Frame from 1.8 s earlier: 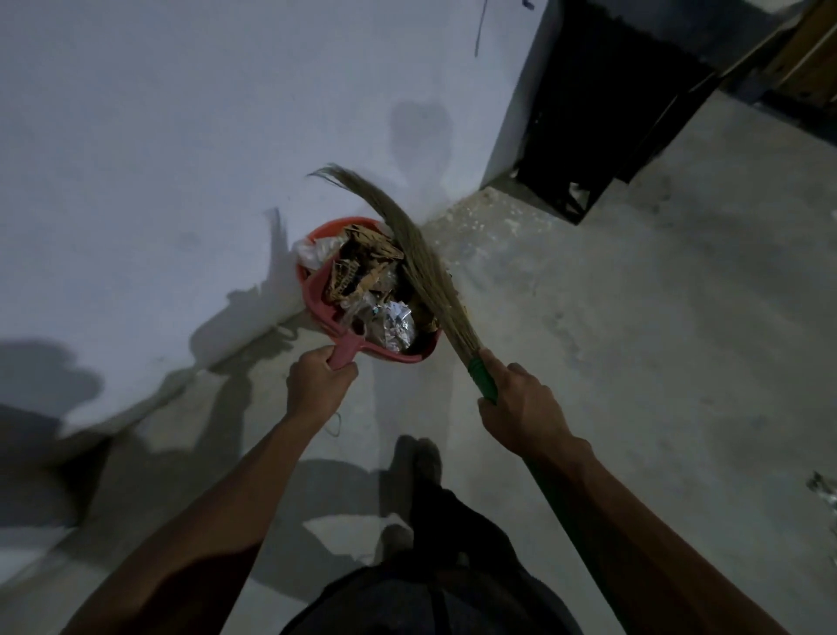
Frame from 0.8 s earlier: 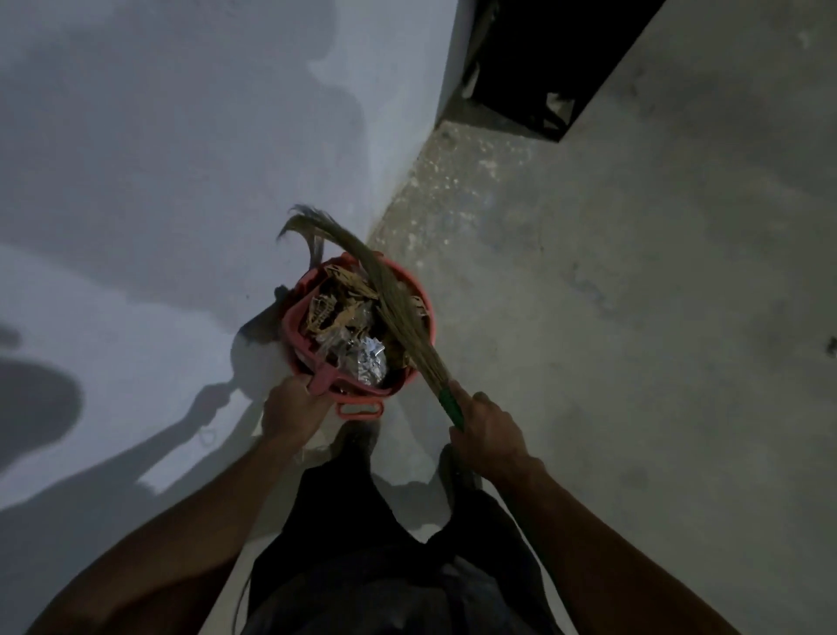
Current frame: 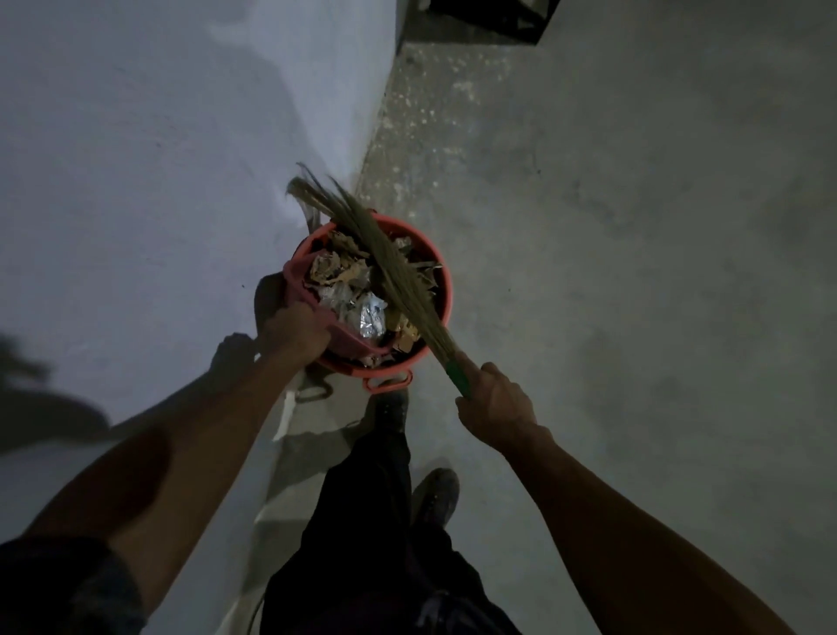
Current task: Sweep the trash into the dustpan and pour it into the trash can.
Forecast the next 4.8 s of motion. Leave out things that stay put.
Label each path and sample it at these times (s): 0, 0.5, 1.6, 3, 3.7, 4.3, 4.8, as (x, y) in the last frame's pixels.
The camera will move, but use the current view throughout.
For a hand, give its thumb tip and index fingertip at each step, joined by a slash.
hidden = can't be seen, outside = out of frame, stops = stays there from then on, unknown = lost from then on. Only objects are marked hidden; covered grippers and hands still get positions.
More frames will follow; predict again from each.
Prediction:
pink plastic dustpan: (330, 310) (327, 304) (322, 337) outside outside outside outside
grass broom with green handle: (438, 347) (416, 349) (449, 395) outside outside outside outside
heap of brown scraps and foil: (356, 295) (362, 299) (389, 296) (389, 296) hidden hidden hidden
left hand: (329, 310)/(314, 331) (333, 318)/(323, 317) (332, 341)/(300, 306) (784, 325)/(751, 316) outside outside outside
right hand: (460, 397)/(459, 347) (431, 393)/(434, 356) (461, 452)/(467, 399) outside outside outside outside

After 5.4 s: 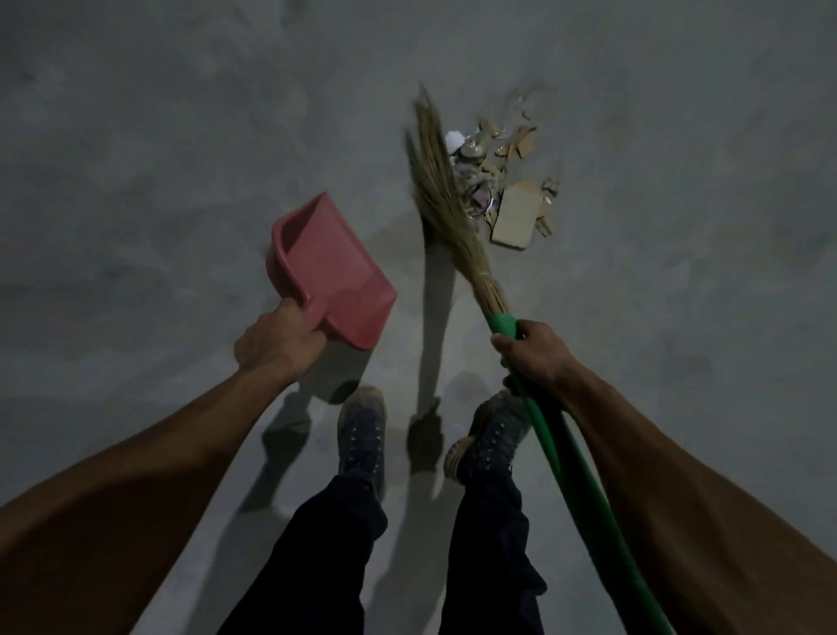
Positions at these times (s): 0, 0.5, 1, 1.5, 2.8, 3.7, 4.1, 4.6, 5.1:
pink plastic dustpan: (331, 272) (405, 222) (437, 239) (443, 243) (428, 220) (443, 247) (449, 263) (456, 263) (432, 208)
grass broom with green handle: (498, 318) (609, 239) (573, 279) (596, 202) (531, 273) (521, 310) (600, 320) (508, 337) (536, 338)
pile of cardboard bits and wrappers: (497, 183) (522, 168) (515, 169) (512, 166) (489, 194) (467, 233) (461, 253) (457, 251) (425, 197)
left hand: (322, 324)/(300, 327) (396, 262)/(375, 265) (419, 281)/(412, 280) (428, 277)/(414, 290) (392, 264)/(385, 260) (409, 278)/(402, 275) (402, 288)/(401, 286) (417, 291)/(415, 294) (379, 286)/(376, 279)
right hand: (496, 337)/(504, 340) (594, 270)/(610, 240) (564, 311)/(579, 279) (591, 226)/(592, 193) (538, 318)/(546, 269) (531, 363)/(540, 318) (589, 365)/(612, 327) (518, 406)/(528, 360) (562, 454)/(572, 371)

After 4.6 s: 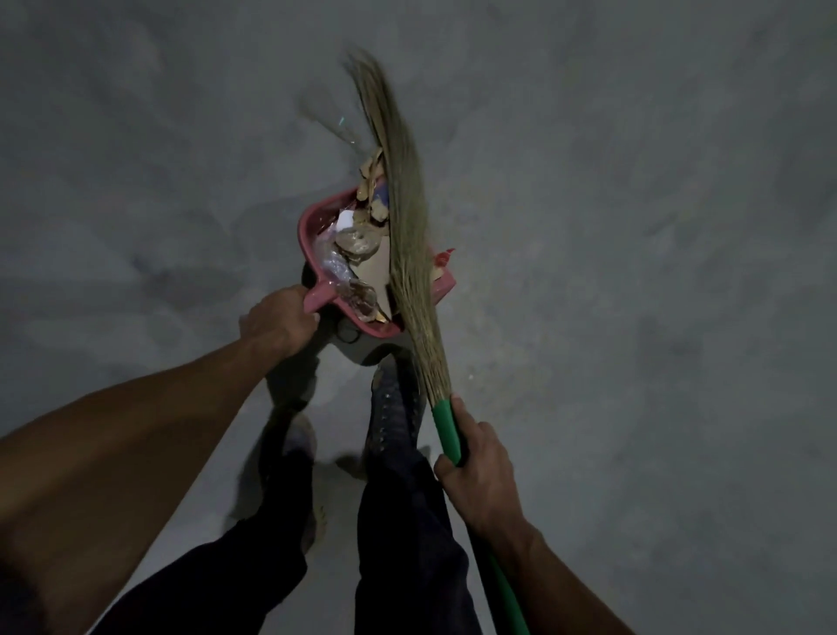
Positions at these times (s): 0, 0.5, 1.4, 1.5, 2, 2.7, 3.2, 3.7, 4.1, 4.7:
pink plastic dustpan: (364, 264) (220, 222) hidden hidden hidden hidden outside outside outside outside
grass broom with green handle: (430, 360) (398, 425) hidden hidden hidden hidden outside outside outside outside
pile of cardboard bits and wrappers: (362, 249) (199, 205) hidden hidden hidden hidden outside outside outside outside
left hand: (313, 306)/(311, 310) (146, 358)/(156, 340) unknown
right hand: (442, 454)/(456, 389) (442, 608)/(457, 474) unknown

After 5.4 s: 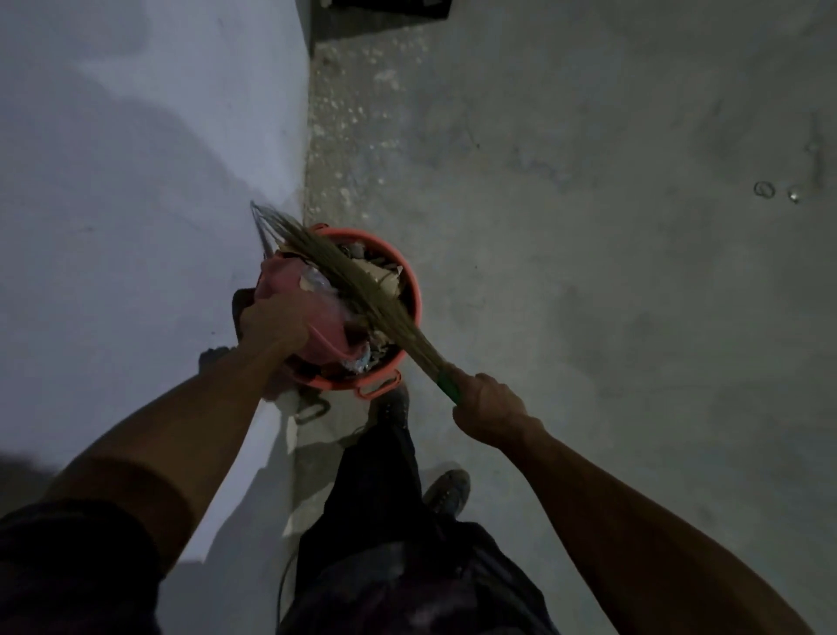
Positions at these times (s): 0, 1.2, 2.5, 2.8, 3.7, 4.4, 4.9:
pink plastic dustpan: (311, 312) (627, 294) outside outside outside outside outside
grass broom with green handle: (421, 354) (758, 432) outside outside outside outside outside
black loop and yellow wrapper scraps: (776, 192) (776, 192) (776, 192) (776, 192) (776, 192) (813, 184) (809, 197)
left hand: (301, 320)/(290, 308) (563, 363)/(556, 353) outside outside (825, 62)/(819, 50) outside/(836, 64) (834, 99)/(827, 85)
right hand: (460, 405)/(448, 367) (739, 485)/(758, 446) outside outside outside outside outside

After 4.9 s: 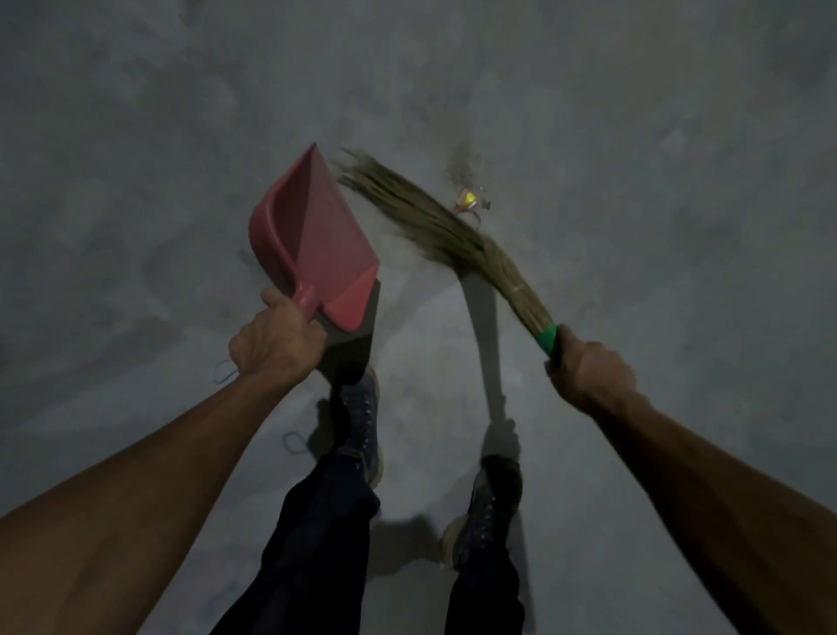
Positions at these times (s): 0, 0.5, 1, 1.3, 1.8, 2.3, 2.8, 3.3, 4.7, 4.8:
pink plastic dustpan: (314, 241) (310, 263) (197, 294) (166, 330) (264, 259) (410, 252) (463, 266) (451, 262) (394, 303) (393, 305)
grass broom with green handle: (538, 322) (454, 326) (369, 315) (318, 339) (491, 298) (579, 209) (606, 245) (563, 284) (512, 326) (502, 358)
black loop and yellow wrapper scraps: (469, 207) (476, 202) (476, 202) (476, 202) (476, 202) (476, 202) (476, 202) (468, 224) (398, 302) (396, 306)
left hand: (309, 316)/(274, 307) (309, 327)/(275, 318) (217, 352)/(181, 358) (194, 374)/(160, 378) (272, 309)/(255, 317) (408, 297)/(397, 310) (453, 320)/(455, 322) (436, 314)/(430, 328) (386, 359)/(374, 369) (384, 358)/(373, 366)
right hand: (550, 357)/(562, 336) (452, 352)/(467, 337) (370, 345)/(389, 302) (323, 366)/(340, 352) (489, 315)/(497, 314) (577, 227)/(573, 181) (629, 279)/(610, 233) (582, 313)/(569, 273) (531, 350)/(510, 310) (528, 386)/(507, 343)

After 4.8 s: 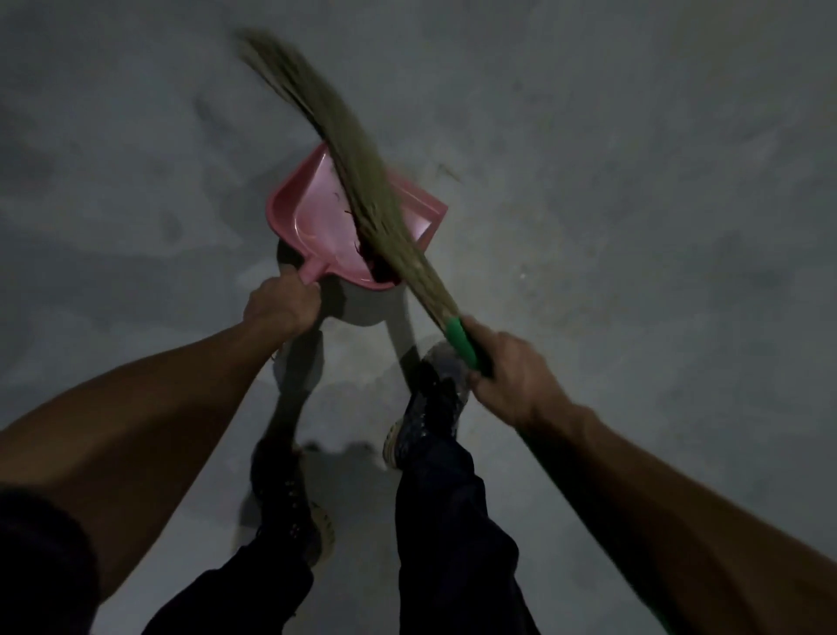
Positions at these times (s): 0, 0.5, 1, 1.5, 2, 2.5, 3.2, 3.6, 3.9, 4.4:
pink plastic dustpan: (347, 219) (335, 241) (317, 249) (297, 255) (268, 275) (238, 292) (182, 317) outside hidden hidden
grass broom with green handle: (450, 323) (499, 300) (464, 330) (393, 365) (410, 356) (412, 354) (315, 448) outside hidden hidden
black loop and yellow wrapper scraps: (368, 236) (356, 252) (342, 264) (327, 272) (313, 279) (285, 293) (259, 300) (114, 377) outside outside
left hand: (313, 278)/(299, 284) (276, 318)/(263, 314) (267, 332)/(251, 325) (256, 332)/(242, 325) (223, 353)/(207, 348) (198, 377)/(182, 372) (139, 418)/(126, 405) outside outside unknown
right hand: (468, 367)/(463, 307) (499, 336)/(514, 277) (462, 379)/(481, 312) (410, 417)/(409, 349) (423, 400)/(420, 337) (407, 388)/(418, 322) (311, 517)/(344, 435) outside unknown

